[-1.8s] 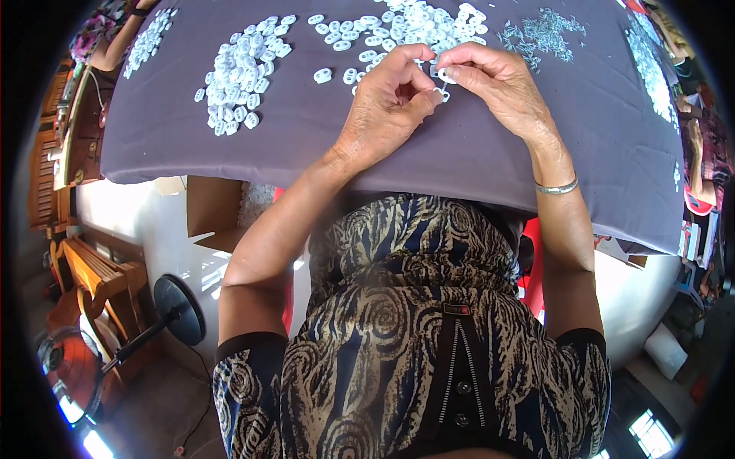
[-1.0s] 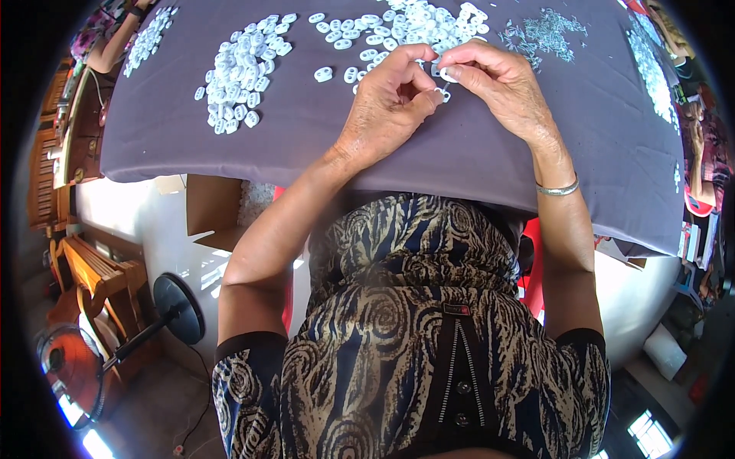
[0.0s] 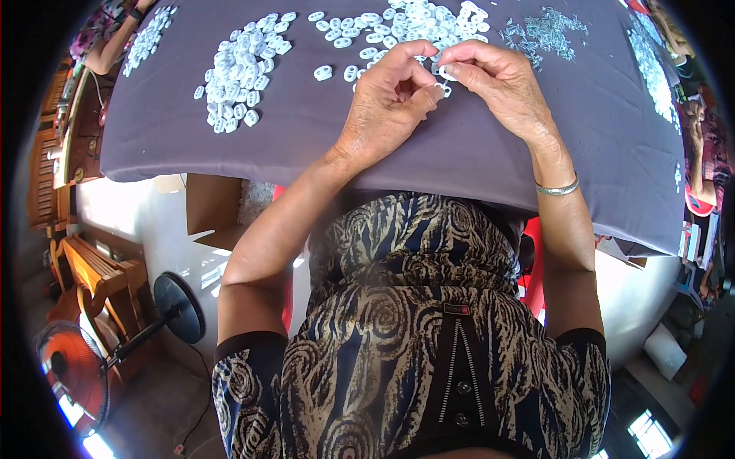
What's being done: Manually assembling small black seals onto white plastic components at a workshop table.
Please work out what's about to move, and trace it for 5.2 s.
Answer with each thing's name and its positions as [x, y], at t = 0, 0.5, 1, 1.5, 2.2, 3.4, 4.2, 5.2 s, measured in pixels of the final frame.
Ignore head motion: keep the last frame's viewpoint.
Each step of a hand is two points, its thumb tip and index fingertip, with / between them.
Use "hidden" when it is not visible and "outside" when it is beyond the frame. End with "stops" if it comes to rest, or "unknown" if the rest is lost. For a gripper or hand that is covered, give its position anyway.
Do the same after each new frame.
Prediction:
white oval plastic cord-lock shell: [448, 72] [439, 74] [436, 70] [436, 77] [433, 77] [427, 87] hidden hidden
left hand: [438, 94]/[436, 54] [438, 87]/[432, 51] [424, 77]/[424, 50] [418, 72]/[429, 58] [426, 73]/[427, 58] [422, 77]/[428, 58] [293, 23]/[294, 9] [412, 81]/[413, 55]
right hand: [450, 68]/[443, 65] [441, 73]/[434, 67] [435, 90]/[429, 57] [443, 87]/[430, 63] [435, 93]/[425, 64] [420, 98]/[434, 83] [433, 74]/[434, 68] [420, 71]/[425, 68]

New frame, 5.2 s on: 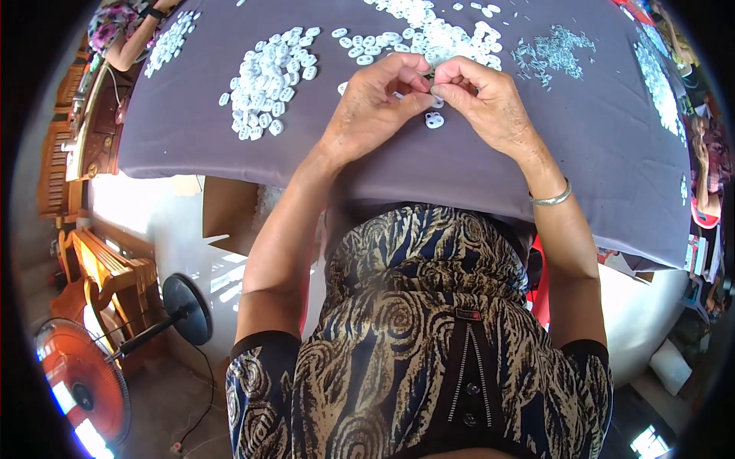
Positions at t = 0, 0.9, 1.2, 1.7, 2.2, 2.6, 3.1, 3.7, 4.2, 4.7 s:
white plastic cord-lock insert: [432, 87] [435, 84] [422, 85] [429, 91] [442, 97] [442, 94] [443, 94] [442, 99] [427, 87] [413, 75]
tiny metal spring: hidden hidden hidden [511, 90] [509, 88] [440, 83] [439, 85] [439, 92] hidden hidden
left hand: [430, 99]/[431, 74] [428, 88]/[427, 61] [416, 87]/[416, 58] [424, 91]/[423, 63] [437, 99]/[437, 70] [437, 96]/[434, 65] [435, 94]/[435, 69] [436, 97]/[435, 75] [421, 86]/[418, 65] [408, 79]/[401, 54]
right hand: [437, 89]/[441, 86] [442, 89]/[435, 90] [432, 90]/[429, 92] [521, 85]/[524, 84] [512, 84]/[514, 87] [448, 75]/[440, 73] [446, 76]/[439, 79] [442, 87]/[441, 89] [464, 64]/[457, 65] [444, 92]/[445, 88]

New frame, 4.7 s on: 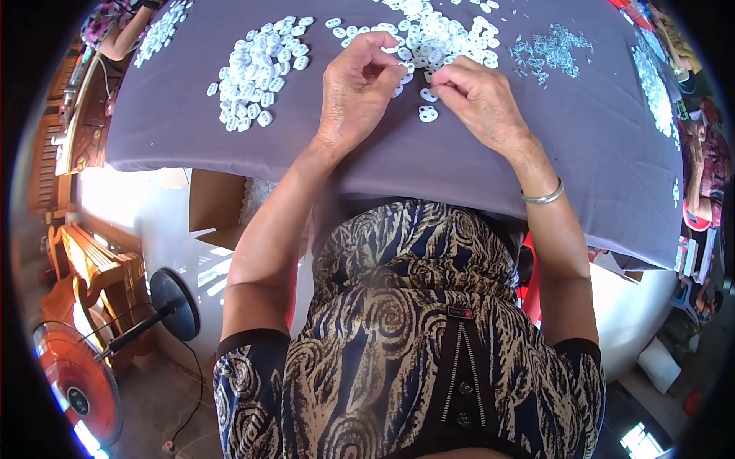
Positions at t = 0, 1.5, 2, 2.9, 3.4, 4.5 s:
white plastic cord-lock insert: [408, 68] [412, 72] [413, 73] [444, 102] [447, 105] [441, 93]
white oval plastic cord-lock shell: [428, 95] [459, 108] [458, 106] [451, 83] [449, 85] [438, 82]
left hand: [403, 72]/[397, 47] [405, 75]/[401, 54] [407, 75]/[402, 53] [438, 102]/[438, 73] [441, 105]/[441, 75] [432, 93]/[429, 64]
right hand: [439, 87]/[441, 83] [467, 88]/[472, 81] [463, 108]/[460, 99] [453, 81]/[442, 76] [452, 82]/[442, 77] [437, 104]/[429, 76]

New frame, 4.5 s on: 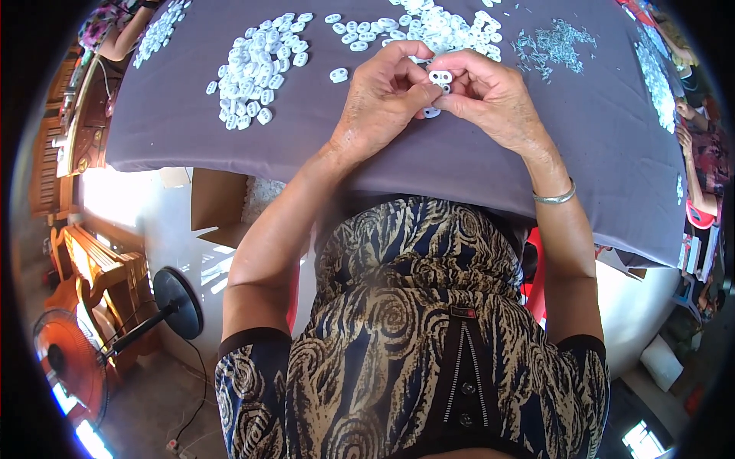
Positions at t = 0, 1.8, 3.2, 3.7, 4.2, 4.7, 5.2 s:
white plastic cord-lock insert: [431, 111] [431, 111] [444, 98] [440, 85] [439, 84] [430, 85] [432, 85]
left hand: [434, 89]/[431, 59] [312, 30]/[317, 19] [431, 96]/[433, 73] [430, 87]/[436, 71] [429, 85]/[431, 65] [422, 86]/[424, 63] [424, 86]/[430, 59]
right hand: [439, 100]/[431, 71] [445, 93]/[451, 87] [454, 80]/[456, 79] [447, 88]/[446, 86] [446, 80]/[437, 81] [469, 76]/[465, 76] [507, 75]/[511, 77]

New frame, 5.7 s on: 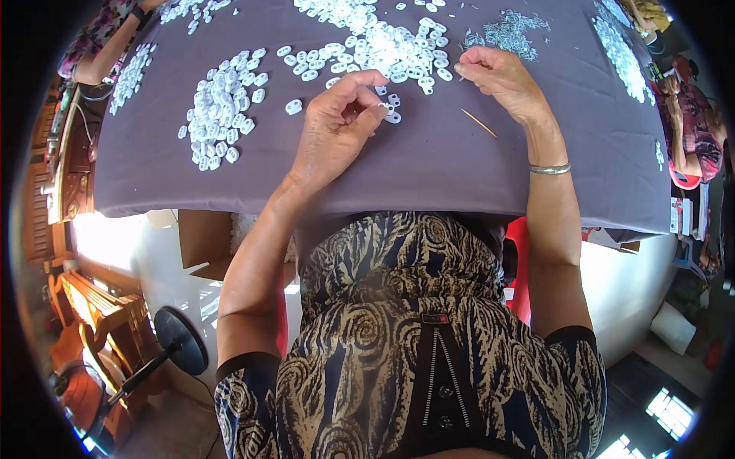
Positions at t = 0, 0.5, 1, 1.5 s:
white plastic cord-lock insert: [387, 108] [389, 111] [403, 116] [406, 116]
tiny metal spring: [461, 77] [452, 70] [404, 104] [405, 107]
left hand: [382, 112]/[386, 84] [385, 110]/[389, 84] [399, 118]/[399, 85] [399, 119]/[391, 79]
right hand: [459, 69]/[466, 75] [453, 61]/[458, 67] [412, 96]/[402, 77] [411, 100]/[400, 83]

